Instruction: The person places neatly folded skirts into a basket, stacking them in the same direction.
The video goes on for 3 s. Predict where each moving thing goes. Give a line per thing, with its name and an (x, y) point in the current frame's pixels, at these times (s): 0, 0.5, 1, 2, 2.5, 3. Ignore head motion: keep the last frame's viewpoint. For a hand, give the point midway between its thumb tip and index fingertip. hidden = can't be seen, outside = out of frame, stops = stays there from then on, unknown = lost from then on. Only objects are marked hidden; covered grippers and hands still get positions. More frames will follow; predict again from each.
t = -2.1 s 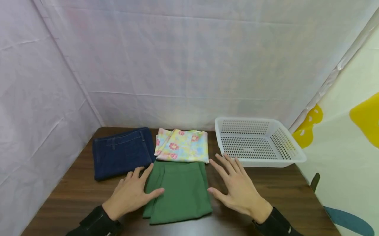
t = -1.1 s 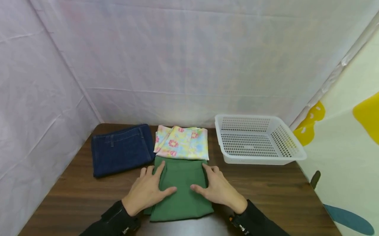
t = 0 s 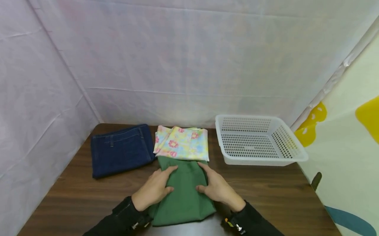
folded green skirt: (183, 191) (184, 190) (186, 184) (199, 155) (216, 142) (234, 132)
left hand: (175, 178) (177, 177) (175, 169) (186, 146) (203, 137) (220, 127)
right hand: (195, 173) (199, 170) (200, 166) (216, 141) (232, 129) (248, 119)

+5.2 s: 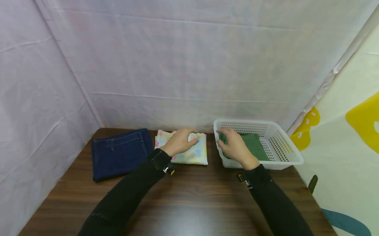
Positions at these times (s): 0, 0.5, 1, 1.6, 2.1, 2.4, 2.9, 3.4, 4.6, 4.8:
folded pastel floral skirt: (184, 150) (183, 148) (180, 148) (182, 151) (184, 157) (185, 164) (188, 176) (191, 181) stops
left hand: (198, 136) (179, 143) (170, 150) (171, 154) (171, 160) (171, 167) (171, 177) (167, 180) (171, 173) (175, 172)
right hand: (215, 136) (197, 142) (186, 156) (188, 160) (191, 168) (193, 176) (197, 190) (210, 178) (203, 172) (201, 172)

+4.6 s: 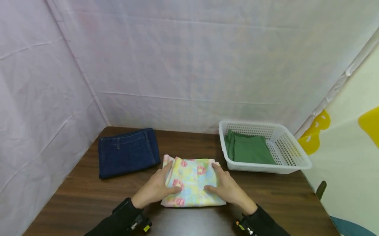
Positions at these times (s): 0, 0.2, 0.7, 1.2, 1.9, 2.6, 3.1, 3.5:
folded pastel floral skirt: (192, 183) (192, 183) (192, 184) (190, 179) (192, 160) (212, 142) (227, 135) (236, 133)
left hand: (175, 173) (178, 172) (180, 175) (178, 172) (178, 155) (199, 139) (214, 132) (224, 130)
right hand: (207, 173) (204, 173) (199, 177) (200, 170) (208, 152) (229, 135) (243, 128) (249, 128)

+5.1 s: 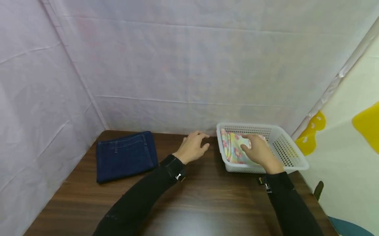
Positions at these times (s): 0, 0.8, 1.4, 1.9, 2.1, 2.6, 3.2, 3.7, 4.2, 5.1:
folded blue denim skirt: (127, 157) (127, 157) (127, 157) (127, 154) (127, 154) (131, 155) (141, 158) (150, 162) (161, 165) (179, 174)
left hand: (207, 140) (168, 151) (136, 150) (126, 153) (126, 154) (131, 155) (140, 157) (150, 161) (159, 164) (176, 175)
right hand: (239, 140) (212, 146) (188, 150) (157, 161) (148, 163) (148, 167) (158, 169) (167, 175) (178, 178) (198, 187)

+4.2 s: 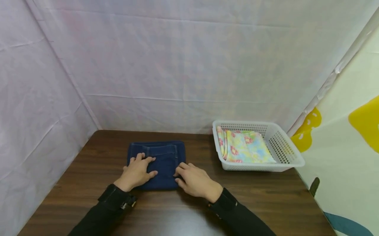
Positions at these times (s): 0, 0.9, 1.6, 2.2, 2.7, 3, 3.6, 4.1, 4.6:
folded blue denim skirt: (156, 166) (175, 175) (180, 181) (181, 183) (181, 183) (181, 183) (181, 183) (181, 182) (181, 180)
left hand: (155, 164) (172, 175) (176, 182) (167, 173) (165, 174) (168, 174) (169, 174) (172, 177) (170, 174)
right hand: (174, 179) (195, 187) (197, 191) (205, 176) (198, 177) (196, 176) (194, 173) (192, 171) (190, 172)

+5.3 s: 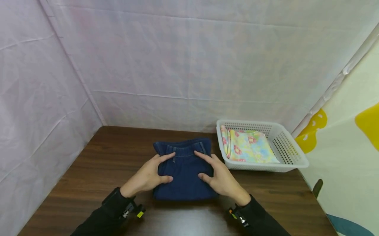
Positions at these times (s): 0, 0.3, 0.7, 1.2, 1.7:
folded blue denim skirt: (184, 170) (186, 166) (192, 159) (205, 150) (219, 141)
left hand: (173, 165) (174, 161) (180, 155) (193, 146) (206, 138)
right hand: (196, 164) (199, 160) (205, 154) (218, 145) (231, 135)

